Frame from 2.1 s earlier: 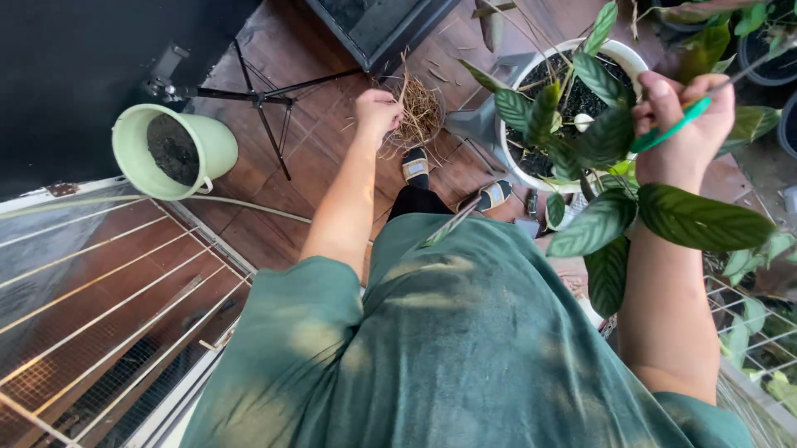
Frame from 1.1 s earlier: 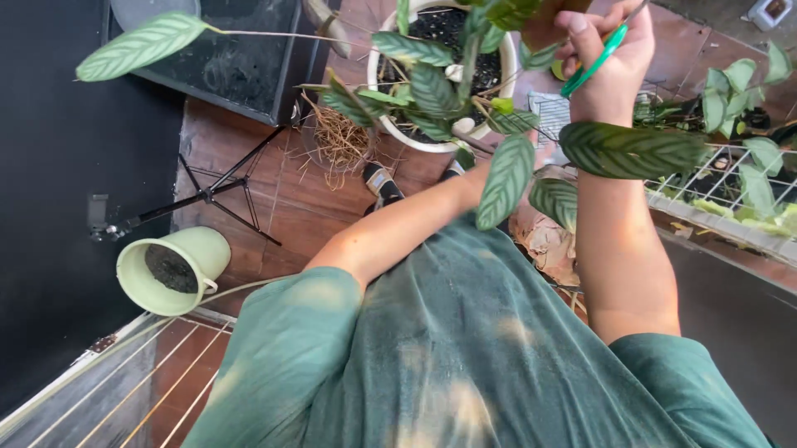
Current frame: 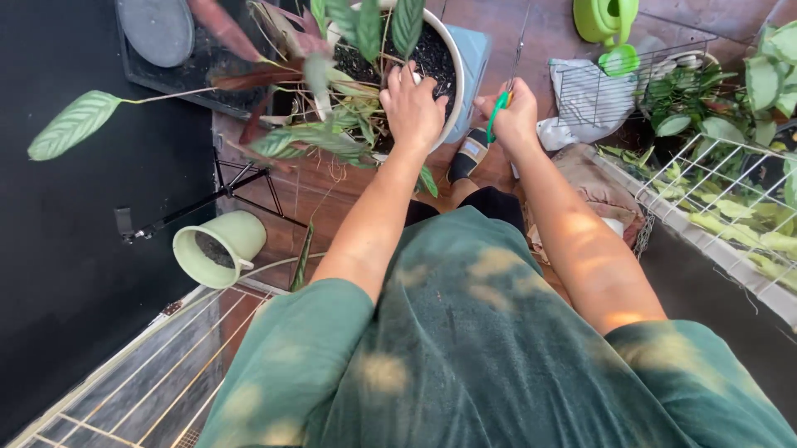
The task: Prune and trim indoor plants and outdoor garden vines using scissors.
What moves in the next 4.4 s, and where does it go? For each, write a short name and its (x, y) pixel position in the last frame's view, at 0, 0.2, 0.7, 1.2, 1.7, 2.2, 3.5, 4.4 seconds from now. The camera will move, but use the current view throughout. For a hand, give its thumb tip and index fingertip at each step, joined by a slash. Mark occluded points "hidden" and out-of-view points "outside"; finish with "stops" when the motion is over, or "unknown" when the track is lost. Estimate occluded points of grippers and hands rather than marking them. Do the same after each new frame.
scissors with green and yellow handles: (507, 95) (518, 95) (514, 85) (512, 90) (482, 82) (450, 98) (400, 235) hidden
left hand: (446, 102)/(438, 85) (442, 91)/(436, 87) (443, 76)/(441, 74) (429, 71)/(424, 74) (375, 108)/(389, 105) (235, 158)/(233, 161) (367, 94)/(361, 99) (367, 174)/(329, 123)
right hand: (478, 101)/(499, 94) (486, 100)/(508, 94) (484, 93)/(505, 88) (482, 96)/(504, 91) (449, 95)/(470, 87) (426, 91)/(447, 83) (390, 216)/(401, 215) (375, 135)/(382, 132)

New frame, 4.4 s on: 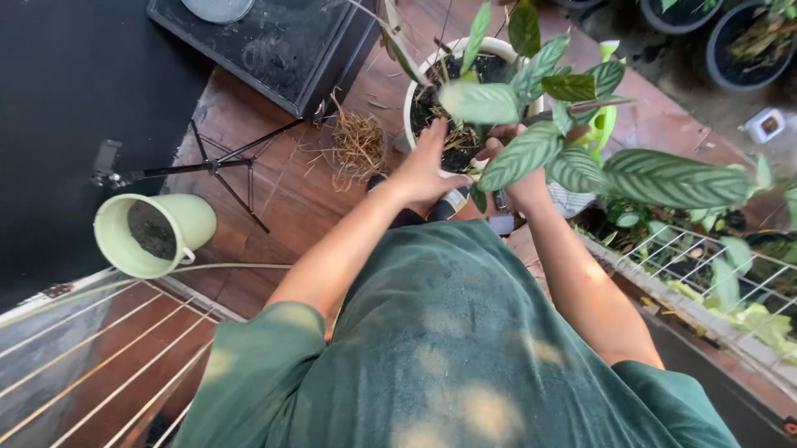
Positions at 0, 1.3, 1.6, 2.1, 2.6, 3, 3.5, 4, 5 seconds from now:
scissors with green and yellow handles: hidden (483, 102) (480, 106) (491, 103) (485, 112) (490, 109) (486, 126) (490, 127) (517, 122)
left hand: (461, 173)/(441, 119) (399, 131)/(405, 129) (425, 143)/(428, 146) (432, 132)/(432, 125) (418, 134)/(415, 128) (366, 146)/(348, 124) (425, 109)/(426, 113) (424, 118)/(426, 115) (431, 141)/(429, 126)
right hand: (491, 140)/(492, 140) (463, 116)/(485, 115) (460, 119)/(481, 117) (471, 121)/(488, 115) (467, 127)/(484, 119) (469, 125)/(485, 124) (465, 138)/(481, 140) (468, 141)/(485, 140) (494, 128)/(500, 128)

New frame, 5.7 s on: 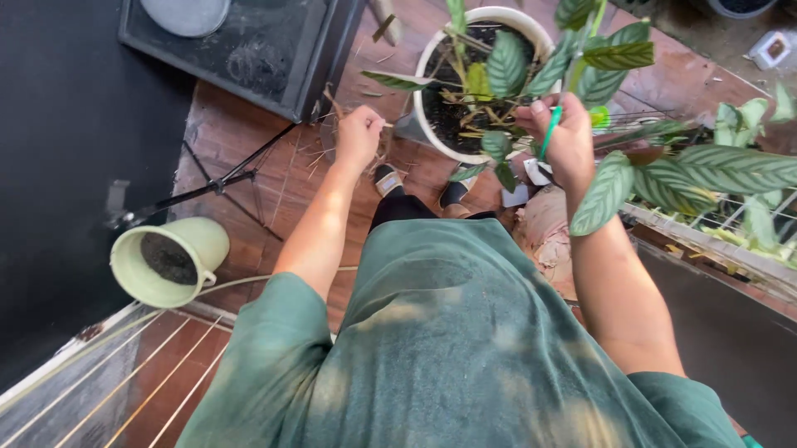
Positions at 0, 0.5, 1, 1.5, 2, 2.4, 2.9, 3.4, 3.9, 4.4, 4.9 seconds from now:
scissors with green and yellow handles: (559, 105) (535, 100) (547, 115) (551, 109) (556, 106) (560, 113) (560, 110) (544, 113) (580, 120) (651, 165) (768, 154)
left hand: (386, 118)/(384, 117) (414, 128)/(415, 124) (451, 104)/(452, 104) (448, 97)/(453, 95) (446, 101)/(449, 96) (458, 101)/(454, 94) (459, 98)/(460, 94) (362, 129)/(362, 130) (394, 186)/(394, 181) (533, 162)/(534, 107) (537, 126)/(528, 95)
right hand: (537, 103)/(541, 104) (510, 94)/(516, 92) (522, 110)/(528, 114) (524, 109)/(531, 111) (531, 109)/(538, 109) (539, 111)/(544, 108) (535, 112)/(543, 113) (521, 109)/(526, 110) (566, 100)/(569, 103) (646, 145)/(644, 145) (778, 138)/(764, 135)

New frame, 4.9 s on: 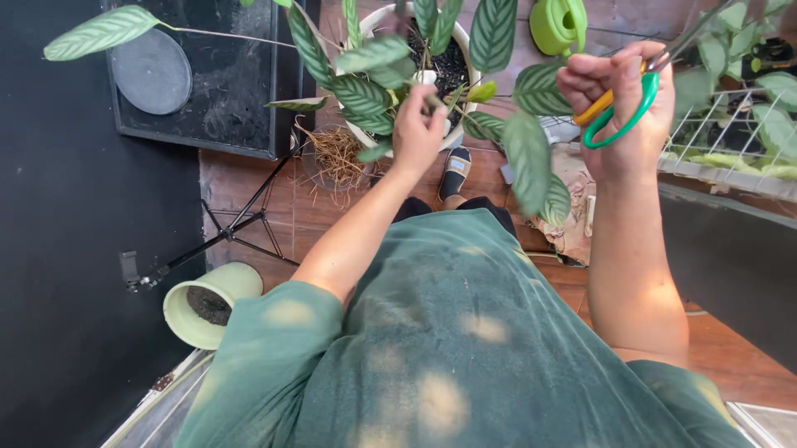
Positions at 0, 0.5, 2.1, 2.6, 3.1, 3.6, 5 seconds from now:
scissors with green and yellow handles: (635, 82) (657, 47) (635, 208) (463, 218) (358, 157) (340, 180) (259, 139)
left hand: (449, 113)/(429, 86) (512, 135)/(490, 78) unknown
right hand: (634, 65)/(628, 64) (669, 18)/(660, 19) (625, 203)/(624, 201) (414, 225)/(434, 213) (333, 219)/(329, 187) (349, 223)/(347, 196) (285, 160)/(285, 147)

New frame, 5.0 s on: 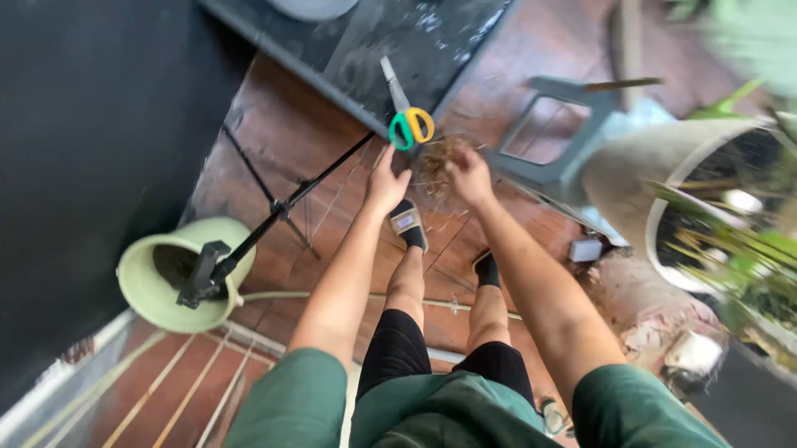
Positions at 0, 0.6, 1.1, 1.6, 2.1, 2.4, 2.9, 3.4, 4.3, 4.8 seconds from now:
scissors with green and yellow handles: (405, 112) (423, 115) stops
striped-leaf plant in a white pot: (710, 205) (710, 205) (682, 199) (674, 194) (675, 214) (696, 216) (686, 220) (695, 222) (749, 233) (749, 233)
left hand: (410, 174)/(394, 141) (614, 196)/(612, 155) (620, 167)/(632, 142) (666, 194)/(659, 171) (702, 207)/(683, 204) (711, 203)/(694, 200) (682, 196)/(662, 193) (702, 198)/(685, 195) outside outside
right hand: (451, 166)/(455, 149) (689, 308)/(696, 297) (783, 239)/(788, 220) (740, 209)/(755, 195) (703, 227)/(692, 225) (752, 242)/(759, 241) outside/(792, 222) outside outside outside

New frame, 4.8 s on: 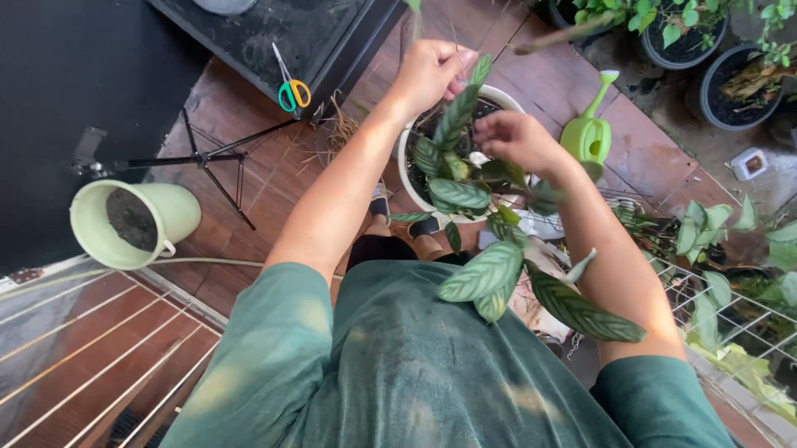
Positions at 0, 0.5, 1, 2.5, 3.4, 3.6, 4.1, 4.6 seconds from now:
scissors with green and yellow handles: (289, 83) (289, 83) (289, 83) (289, 83) (288, 82) (287, 90) (279, 58) (545, 58)
left hand: (472, 55)/(475, 62) (413, 49)/(428, 48) (357, 58)/(371, 57) (468, 57)/(468, 48) (308, 111)/(302, 92) (302, 111)/(303, 98) (310, 103)/(295, 90) (533, 117)/(531, 100)
right hand: (487, 148)/(478, 127) (515, 137)/(511, 140) (557, 130)/(556, 127) (492, 98)/(494, 99) (426, 89)/(426, 86) (429, 86)/(430, 86) (437, 89)/(437, 88) (577, 100)/(572, 98)

